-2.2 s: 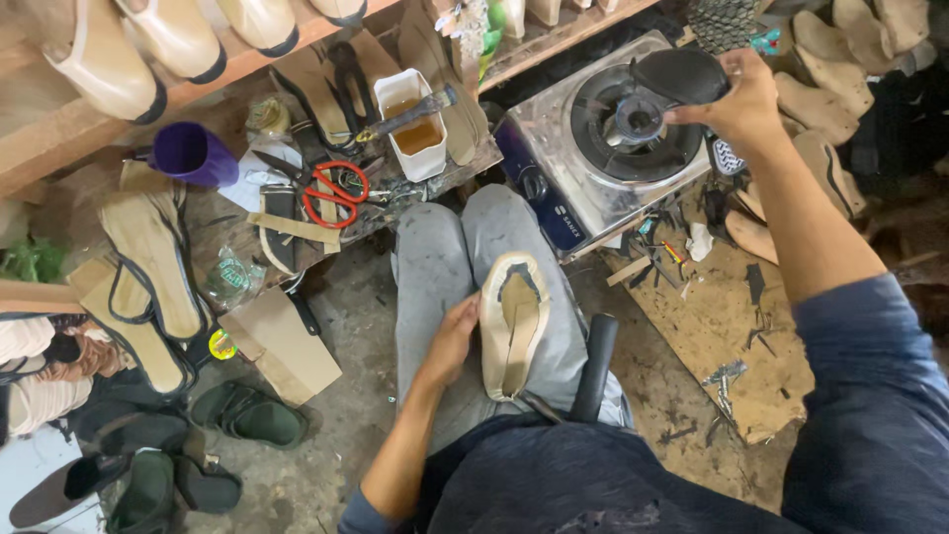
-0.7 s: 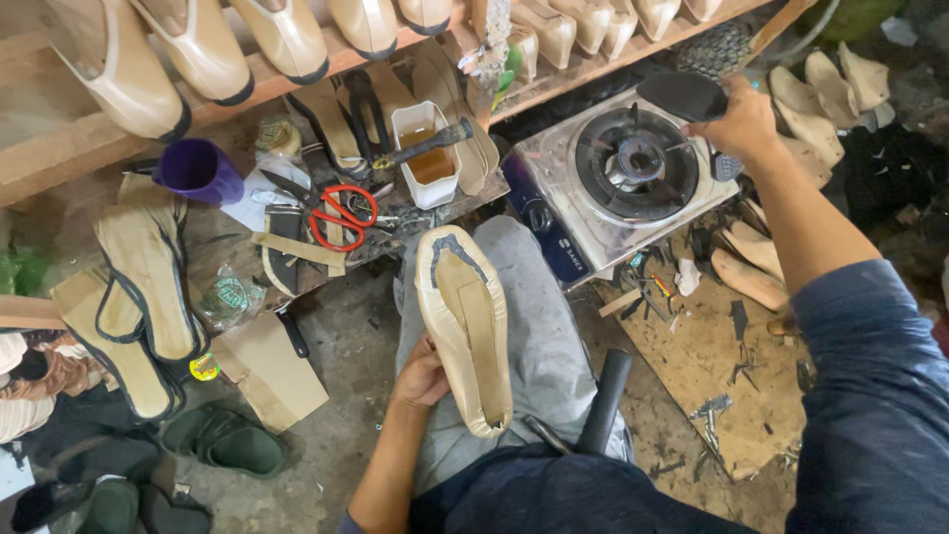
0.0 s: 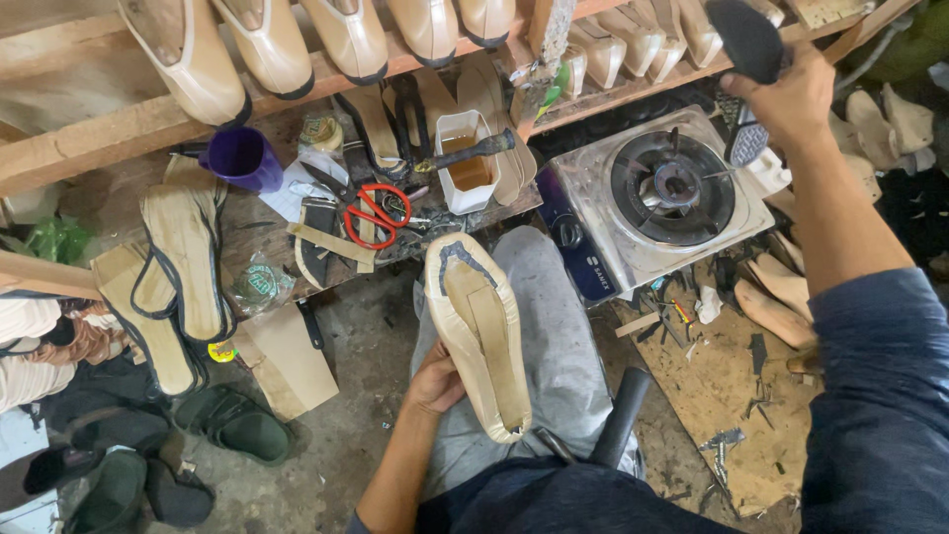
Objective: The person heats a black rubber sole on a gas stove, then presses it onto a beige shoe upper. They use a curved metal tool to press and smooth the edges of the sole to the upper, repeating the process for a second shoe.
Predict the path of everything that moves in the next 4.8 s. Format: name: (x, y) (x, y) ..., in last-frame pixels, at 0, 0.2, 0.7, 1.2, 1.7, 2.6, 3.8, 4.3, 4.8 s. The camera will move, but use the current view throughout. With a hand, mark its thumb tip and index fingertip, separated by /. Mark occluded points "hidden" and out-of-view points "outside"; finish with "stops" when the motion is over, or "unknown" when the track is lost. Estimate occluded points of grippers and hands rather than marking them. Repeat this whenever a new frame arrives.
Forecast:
black rubber sole: (749, 71) (742, 126) (782, 182) (754, 96) (750, 157) (491, 314) (469, 327) (468, 333) (431, 344)
beige shoe upper on a last: (479, 335) (481, 337) (460, 309) (437, 309) (434, 301) (429, 298) (437, 315) (436, 325) (425, 313)
left hand: (468, 356)/(477, 328) (473, 355)/(483, 326) (439, 321)/(458, 303) (425, 319)/(416, 280) (434, 297)/(407, 261) (372, 281)/(421, 225) (443, 285)/(433, 251) (444, 296)/(434, 261) (385, 298)/(387, 267)
right hand: (725, 83)/(768, 50) (723, 147)/(765, 114) (764, 208)/(831, 143) (737, 123)/(791, 84) (731, 180)/(788, 140) (508, 305)/(500, 301) (486, 311)/(485, 308) (486, 317)/(485, 315) (449, 348)/(447, 351)

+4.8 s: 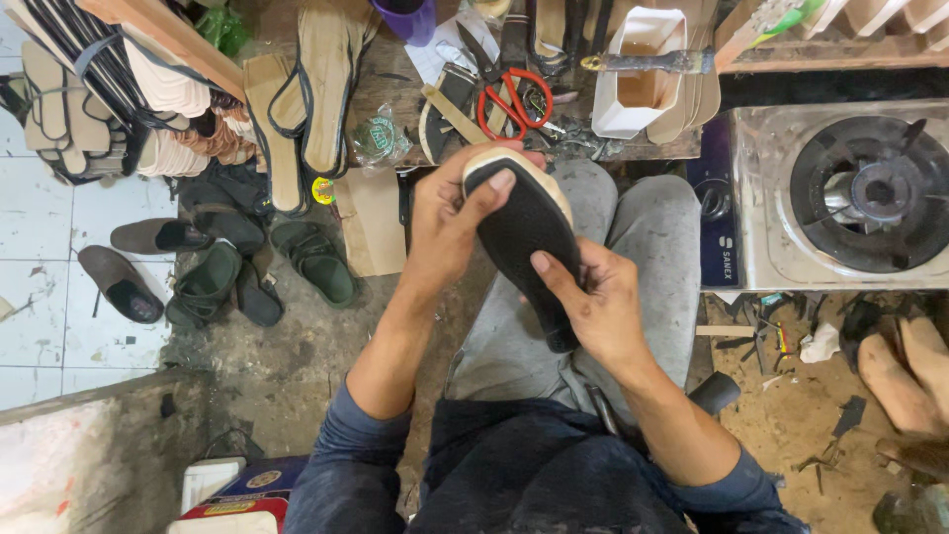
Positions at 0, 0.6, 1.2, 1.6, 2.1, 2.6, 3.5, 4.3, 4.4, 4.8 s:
black rubber sole: (526, 249) (520, 240) (523, 227) (535, 197) (541, 201) (587, 232) (609, 354) (618, 315) (618, 312) (617, 304)
beige shoe upper on a last: (534, 215) (529, 208) (531, 199) (514, 210) (522, 217) (605, 202) (613, 315) (622, 286) (622, 284) (622, 278)
left hand: (504, 179)/(517, 149) (490, 164)/(505, 138) (513, 184)/(503, 135) (521, 140)/(515, 103) (535, 155)/(520, 104) (565, 204)/(520, 149) (599, 325)/(593, 291) (608, 288)/(604, 263) (609, 286)/(603, 264) (613, 276)/(602, 255)
right hand: (541, 262)/(536, 264) (541, 250)/(540, 267) (544, 245)/(544, 265) (552, 204)/(548, 220) (557, 209)/(557, 231) (657, 317)/(635, 291) (613, 341)/(651, 305) (635, 302)/(657, 278) (634, 301)/(656, 278) (636, 292)/(653, 278)

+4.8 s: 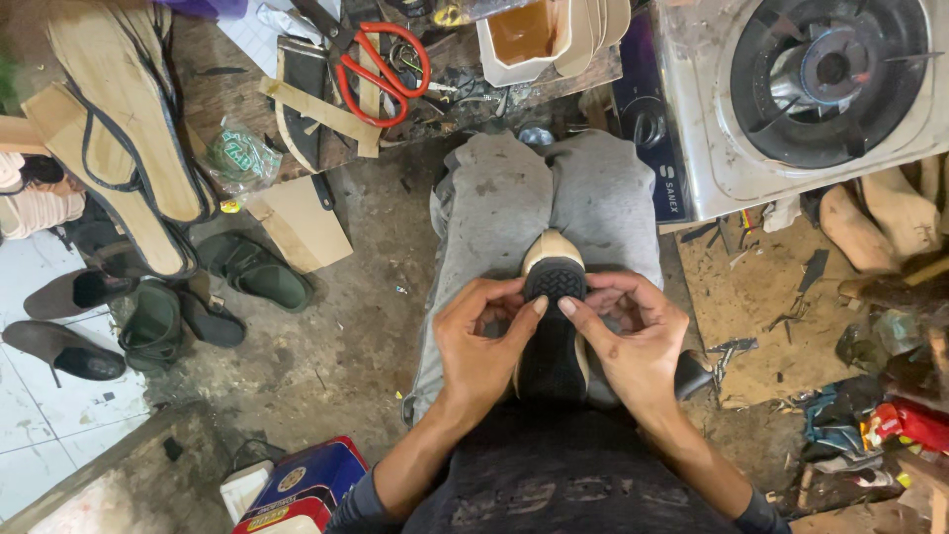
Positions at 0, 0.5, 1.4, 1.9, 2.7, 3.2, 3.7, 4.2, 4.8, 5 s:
black rubber sole: (552, 329) (554, 369) (599, 394) (582, 391) (548, 366) (535, 318) (525, 282) (529, 278) (558, 283) (567, 279)
beige shoe upper on a last: (552, 297) (556, 335) (594, 347) (578, 341) (537, 322) (521, 278) (523, 250) (523, 250) (540, 254) (543, 251)
left hand: (540, 303)/(524, 281) (552, 337)/(536, 270) (626, 431)/(654, 391) (602, 424)/(631, 397) (557, 384)/(554, 349) (502, 321)/(481, 281) (515, 289)/(485, 248) (510, 279)/(475, 255) (557, 285)/(543, 235) (560, 277)/(543, 230)
right hand: (570, 306)/(586, 283) (572, 341)/(618, 215) (617, 357)/(660, 354) (595, 358)/(629, 367) (549, 349)/(586, 339) (522, 336)/(558, 294) (538, 280)/(551, 271) (536, 278)/(561, 260) (576, 290)/(598, 279) (587, 285)/(607, 262)

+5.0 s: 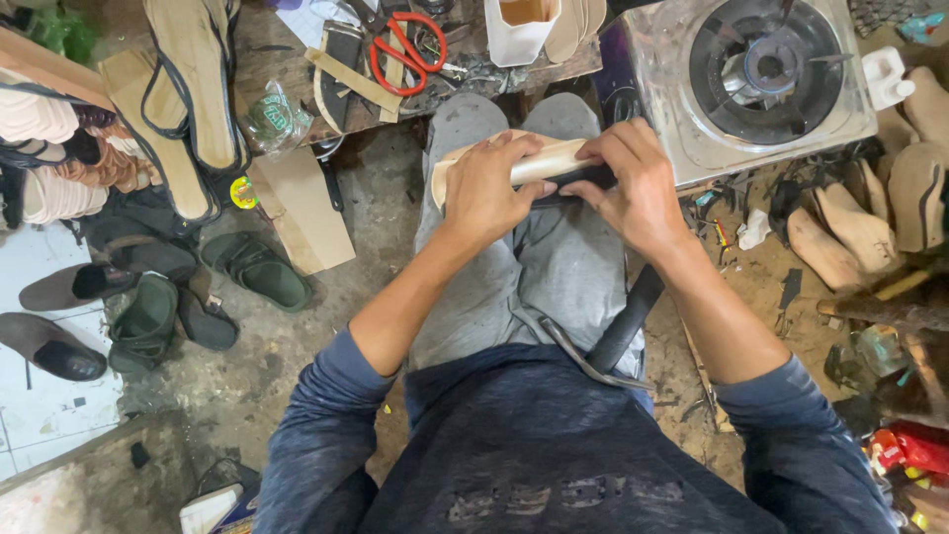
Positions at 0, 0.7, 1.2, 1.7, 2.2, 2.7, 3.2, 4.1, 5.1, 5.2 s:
black rubber sole: (558, 187) (555, 188) (563, 190) (569, 194) (569, 199) (560, 198) (535, 160) (520, 207) (495, 205) (490, 207)
beige shoe upper on a last: (537, 160) (502, 165) (496, 169) (498, 171) (500, 172) (496, 172) (535, 125) (530, 163) (501, 167) (498, 168)
left hand: (551, 189)/(537, 146) (572, 193)/(577, 142) (586, 195)/(594, 152) (607, 196)/(607, 156) (606, 200)/(612, 159) (600, 202)/(604, 154) (532, 169)/(506, 104) (523, 209)/(519, 164) (473, 213)/(463, 171) (467, 216)/(458, 171)
right hand: (575, 192)/(591, 158) (598, 193)/(606, 168) (606, 197)/(622, 167) (617, 193)/(626, 170) (612, 197)/(618, 164) (603, 192)/(606, 157) (549, 177)/(571, 93) (529, 212)/(545, 180) (507, 218)/(527, 181) (506, 216)/(525, 183)

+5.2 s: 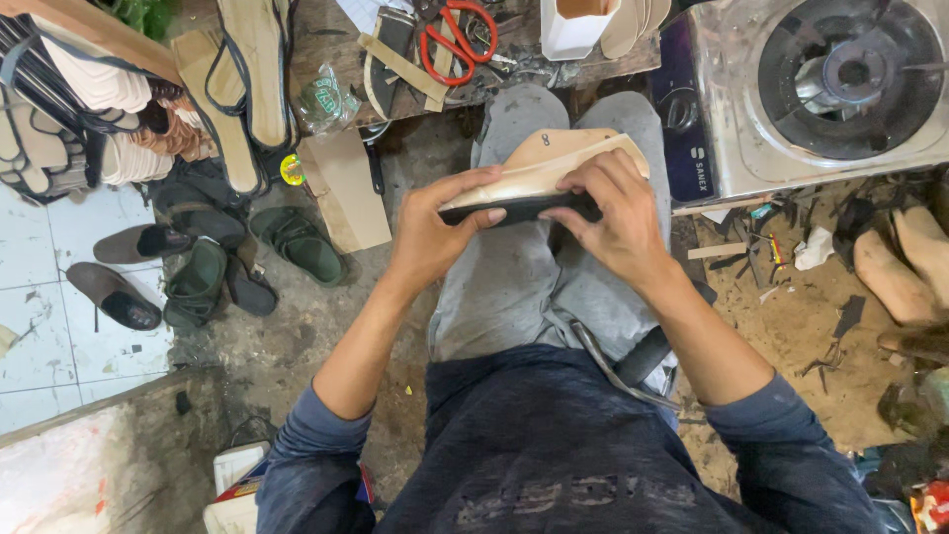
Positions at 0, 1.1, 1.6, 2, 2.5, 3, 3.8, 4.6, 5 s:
black rubber sole: (528, 208) (563, 205) (574, 207) (578, 202) (577, 203) (568, 206) (570, 208) (561, 211) (557, 210)
beige shoe upper on a last: (540, 168) (556, 171) (567, 170) (570, 168) (566, 168) (560, 170) (565, 171) (558, 174) (556, 171)
left hand: (504, 215)/(498, 168) (548, 220)/(564, 193) (566, 212)/(561, 203) (573, 209)/(564, 197) (574, 207)/(567, 196) (554, 217)/(554, 204) (562, 215)/(553, 204) (560, 214)/(550, 172) (549, 207)/(545, 174)
right hand: (544, 218)/(566, 186) (601, 227)/(610, 154) (620, 221)/(623, 160) (616, 224)/(617, 163) (596, 207)/(599, 159) (589, 216)/(598, 202) (584, 217)/(601, 204) (575, 218)/(573, 172) (565, 215)/(568, 171)

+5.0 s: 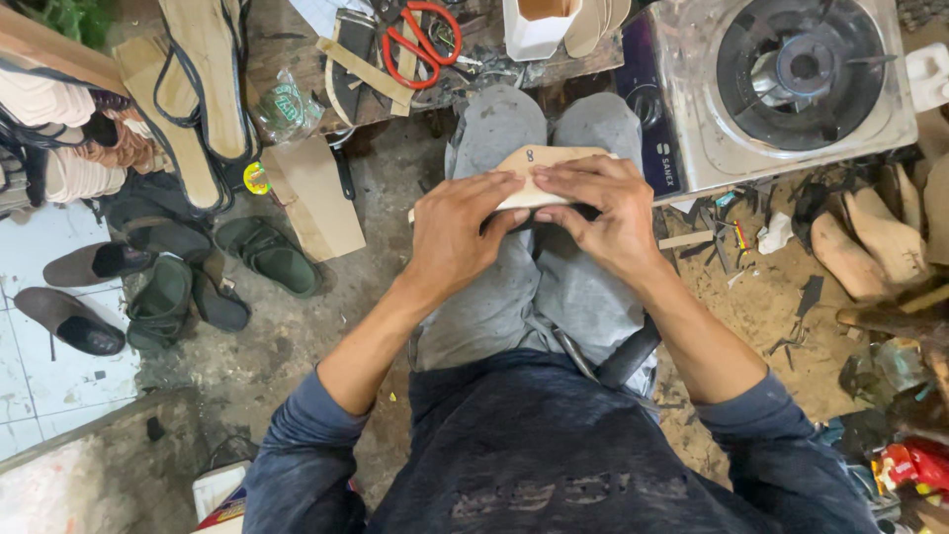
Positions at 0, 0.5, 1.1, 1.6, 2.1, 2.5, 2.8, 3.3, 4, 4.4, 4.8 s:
black rubber sole: (531, 217) (531, 219) (521, 210) (495, 149) (497, 191) (560, 287) (551, 285) (551, 274) (552, 249) (555, 243) (562, 266)
beige shoe upper on a last: (528, 178) (527, 185) (521, 175) (480, 171) (486, 195) (526, 296) (519, 296) (518, 285) (519, 270) (521, 266) (528, 286)
curved metal tool with black handle: (620, 365) (620, 365) (620, 365) (620, 365) (618, 364) (677, 334) (651, 291) (635, 235) (618, 190) (618, 175) (603, 102)
left hand: (523, 214)/(517, 181) (500, 216)/(501, 179) (471, 192)/(476, 162) (398, 116)/(448, 70) (408, 100)/(506, 69) (544, 215)/(563, 192) (546, 178)/(571, 182) (533, 152)/(565, 197) (528, 147)/(565, 194) (529, 143)/(569, 188) (538, 150)/(560, 179)
right hand: (539, 221)/(540, 177) (558, 225)/(550, 176) (571, 249)/(540, 161) (534, 260)/(552, 178) (633, 379)/(595, 343) (638, 336)/(651, 322) (624, 284)/(628, 254) (595, 249)/(590, 232) (590, 203)/(586, 191) (586, 192)/(586, 177) (572, 164)/(559, 152)

